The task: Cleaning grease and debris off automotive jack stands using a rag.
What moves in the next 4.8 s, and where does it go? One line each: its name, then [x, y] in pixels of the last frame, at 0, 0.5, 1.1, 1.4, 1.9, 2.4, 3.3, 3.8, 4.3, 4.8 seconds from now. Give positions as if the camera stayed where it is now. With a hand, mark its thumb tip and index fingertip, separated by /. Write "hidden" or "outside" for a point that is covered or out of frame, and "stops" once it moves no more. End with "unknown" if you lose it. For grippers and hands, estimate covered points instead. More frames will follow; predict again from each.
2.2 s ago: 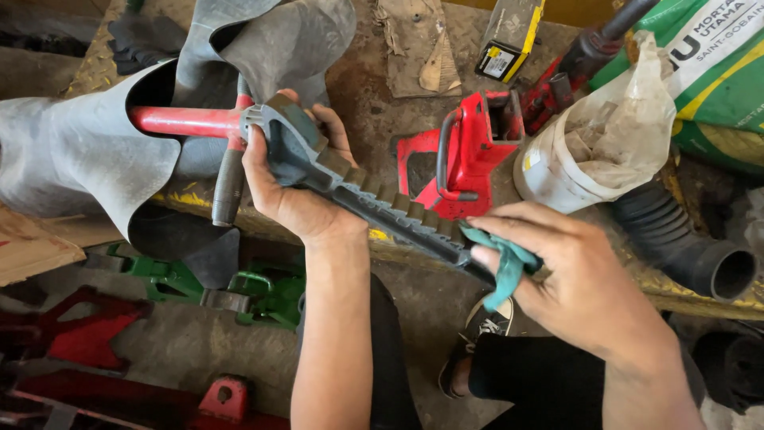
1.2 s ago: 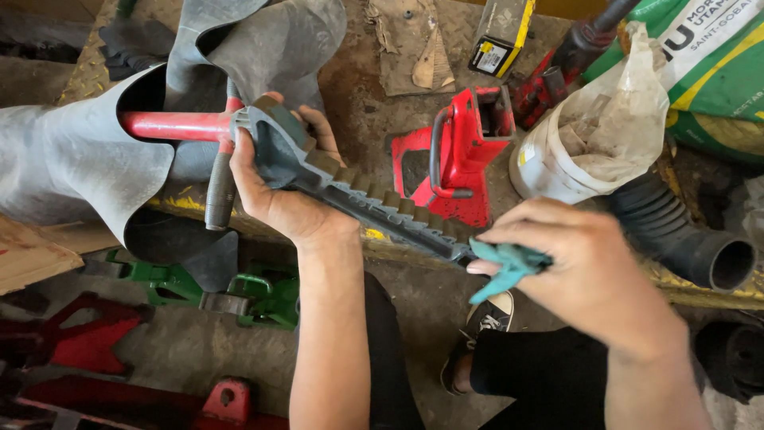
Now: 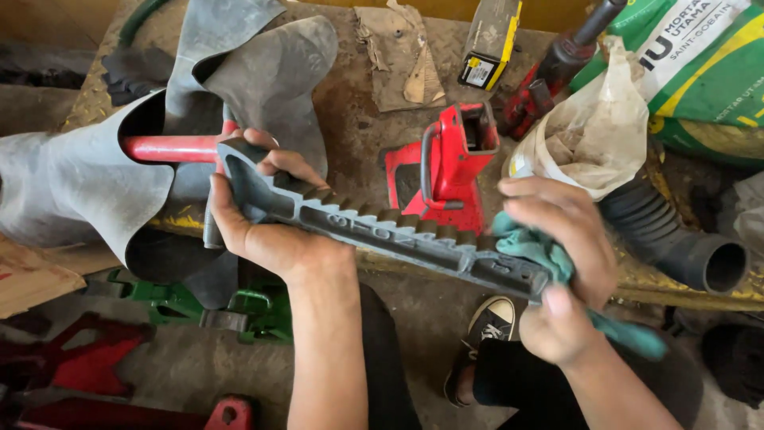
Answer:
grey toothed jack stand ratchet bar: [376, 231] [412, 225] [388, 217] [439, 230] [454, 217] [446, 231] [365, 183] [378, 184] [354, 193] [357, 205]
teal rag: [537, 251] [580, 262] [497, 238] [490, 248] [452, 237] [456, 216] [362, 202] [383, 207] [384, 211] [391, 226]
left hand: [213, 177]/[226, 132] [260, 171]/[280, 139] [228, 162]/[301, 123] [320, 170]/[411, 135] [370, 225]/[458, 166] [381, 168]/[438, 145] [285, 176]/[349, 144] [300, 155]/[375, 135] [266, 161]/[327, 124] [255, 163]/[309, 128]
right hand: [554, 264]/[516, 203] [603, 264]/[567, 231] [488, 255]/[486, 218] [472, 270]/[463, 229] [474, 257]/[467, 223] [459, 217]/[454, 190] [370, 218]/[364, 189] [391, 229]/[386, 202] [401, 241]/[391, 215] [410, 259]/[393, 231]

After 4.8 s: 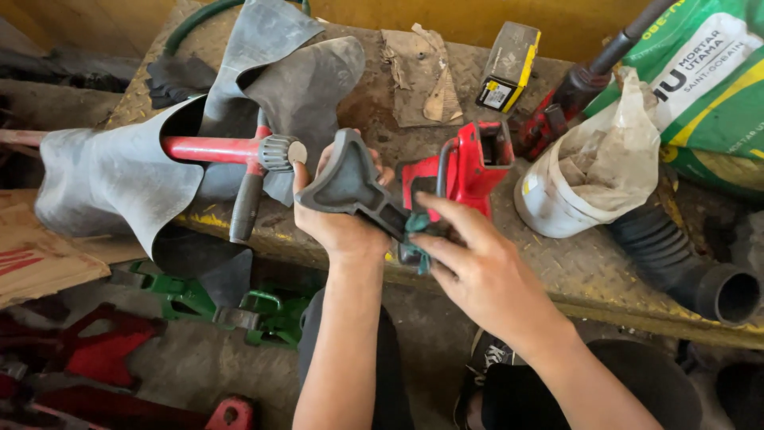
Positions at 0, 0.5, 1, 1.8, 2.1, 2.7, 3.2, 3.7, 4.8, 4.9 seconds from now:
grey toothed jack stand ratchet bar: [384, 213] [395, 209] [353, 215] [340, 175] [348, 186] [339, 189] [350, 185] [401, 193] [462, 248] [463, 255]
teal rag: [417, 234] [418, 228] [447, 249] [414, 251] [454, 283] [432, 263] [473, 263] [420, 301] [436, 189] [423, 211]
left hand: [295, 166]/[348, 137] [318, 166]/[370, 144] [243, 176]/[277, 129] [278, 165]/[357, 158] [275, 164]/[347, 157] [256, 171]/[330, 163] [280, 153]/[343, 135] [361, 142]/[407, 133] [445, 185]/[489, 210] [448, 187]/[493, 217]
right hand: [431, 267]/[418, 238] [424, 247]/[421, 222] [441, 262]/[445, 243] [432, 269]/[419, 244] [462, 291]/[450, 268] [446, 276]/[434, 251] [474, 279]/[467, 254] [439, 333]/[415, 306] [481, 223]/[425, 202] [482, 224]/[431, 198]

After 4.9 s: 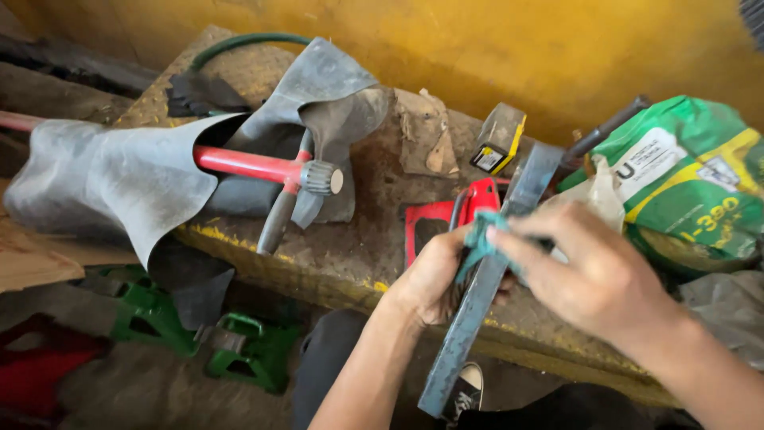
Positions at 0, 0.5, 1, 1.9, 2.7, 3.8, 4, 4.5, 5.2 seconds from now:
grey toothed jack stand ratchet bar: [487, 281] [502, 286] [483, 289] [505, 313] [515, 254] [484, 236] [487, 238] [474, 265] [471, 258]
teal rag: [487, 235] [576, 171] [615, 201] [579, 196] [540, 194] [513, 226] [534, 208] [505, 244] [485, 263]
left hand: [479, 223]/[515, 251] [503, 230]/[541, 237] [508, 236]/[522, 237] [544, 279]/[560, 255] [534, 259]/[517, 230] [479, 211]/[492, 206] [484, 214]/[491, 205] [473, 213]/[499, 209] [451, 202]/[483, 207]
right hand: [530, 250]/[502, 224] [577, 203]/[579, 173] [620, 206]/[636, 189] [586, 208]/[578, 181] [563, 240]/[540, 207] [526, 244]/[524, 213] [535, 229]/[542, 205] [508, 260]/[503, 234] [493, 295]/[492, 267]

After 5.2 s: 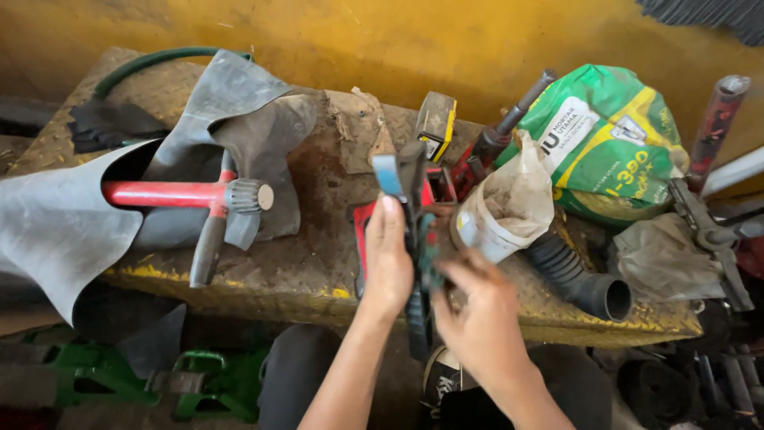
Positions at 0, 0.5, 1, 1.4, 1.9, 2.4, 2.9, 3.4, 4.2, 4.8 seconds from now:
grey toothed jack stand ratchet bar: [415, 251] [401, 239] [390, 232] [365, 232] [370, 231] [373, 234] [376, 239] [406, 238] [406, 254] [417, 267]
teal rag: [430, 253] [425, 273] [427, 288] [434, 321] [433, 315] [441, 312] [452, 319] [483, 312] [395, 307] [400, 290]
left hand: [386, 198]/[421, 197] [362, 201]/[410, 196] [341, 201]/[396, 203] [295, 195]/[359, 200] [300, 197]/[364, 201] [314, 198]/[374, 189] [310, 199]/[371, 192] [352, 183]/[398, 181] [378, 187]/[411, 208] [404, 199]/[429, 223]
right hand: [443, 283]/[437, 257] [437, 283]/[436, 255] [438, 293]/[435, 272] [458, 349]/[452, 324] [449, 329]/[447, 303] [449, 320]/[446, 293] [460, 329]/[451, 304] [476, 327]/[471, 306] [424, 313]/[402, 298] [432, 295]/[407, 280]

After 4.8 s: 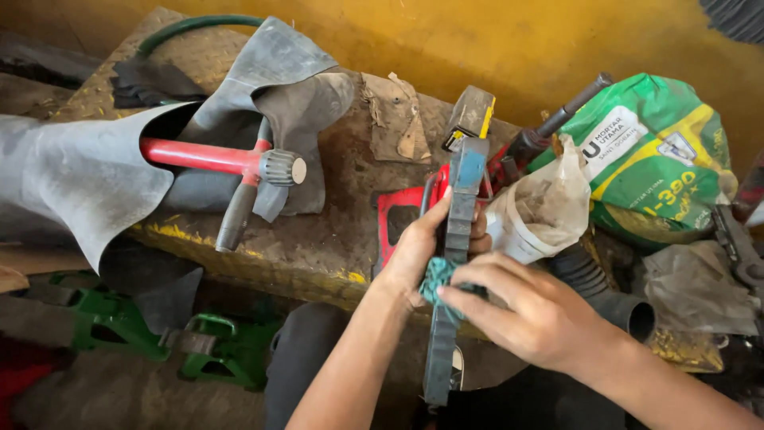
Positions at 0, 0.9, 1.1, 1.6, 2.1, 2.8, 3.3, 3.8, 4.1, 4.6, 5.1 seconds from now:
grey toothed jack stand ratchet bar: [455, 263] [469, 268] [462, 273] [475, 244] [506, 205] [420, 200] [390, 202] [411, 215] [413, 190] [347, 206] [342, 210]
teal rag: [441, 283] [533, 174] [486, 224] [514, 227] [523, 231] [558, 215] [524, 250] [451, 277] [445, 275] [447, 276] [444, 268]
left hand: [448, 191]/[473, 218] [474, 200]/[497, 208] [463, 196]/[488, 194] [455, 193]/[488, 172] [487, 224]/[483, 190] [388, 195]/[422, 193] [343, 185]/[390, 183] [360, 181]/[407, 186] [390, 156]/[404, 186] [345, 127]/[340, 147] [359, 172]/[324, 153]
right hand: [473, 293]/[451, 274] [525, 209]/[536, 178] [483, 243]/[491, 219] [511, 233]/[530, 211] [506, 236]/[523, 208] [555, 222]/[557, 207] [531, 223]/[509, 236] [452, 240]/[438, 256] [451, 243]/[440, 251] [446, 254]/[442, 252] [445, 246]/[443, 254]

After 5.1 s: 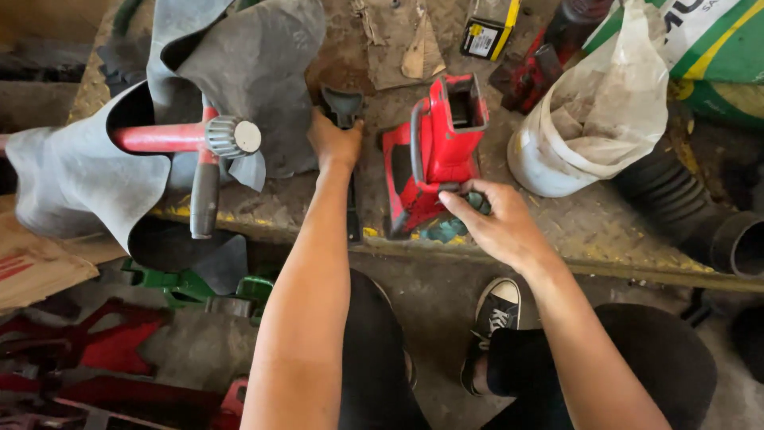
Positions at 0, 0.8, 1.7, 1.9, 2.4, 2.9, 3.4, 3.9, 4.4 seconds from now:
grey toothed jack stand ratchet bar: [351, 167] [350, 131] [387, 131] stops
teal rag: [451, 225] [518, 112] [475, 142] [464, 155] [432, 189] [397, 200] [439, 132] [426, 153] [413, 150]
red jack stand base: [434, 155] [434, 155] [442, 179] [444, 177] [424, 184] [394, 222] [396, 183] [392, 181] [389, 176]
left hand: [362, 120]/[320, 106] [364, 125]/[340, 114] [452, 124]/[456, 90] [452, 154]/[455, 109] [404, 228]/[395, 173] [356, 289]/[343, 244] [316, 221]/[319, 191] [311, 194]/[316, 164] [303, 185]/[304, 152]
right hand: [445, 200]/[451, 206] [513, 131]/[514, 109] [483, 168]/[483, 125] [477, 193]/[472, 147] [446, 201]/[444, 176] [404, 230]/[399, 202] [441, 170]/[438, 136] [442, 164]/[439, 142] [429, 165]/[424, 144]

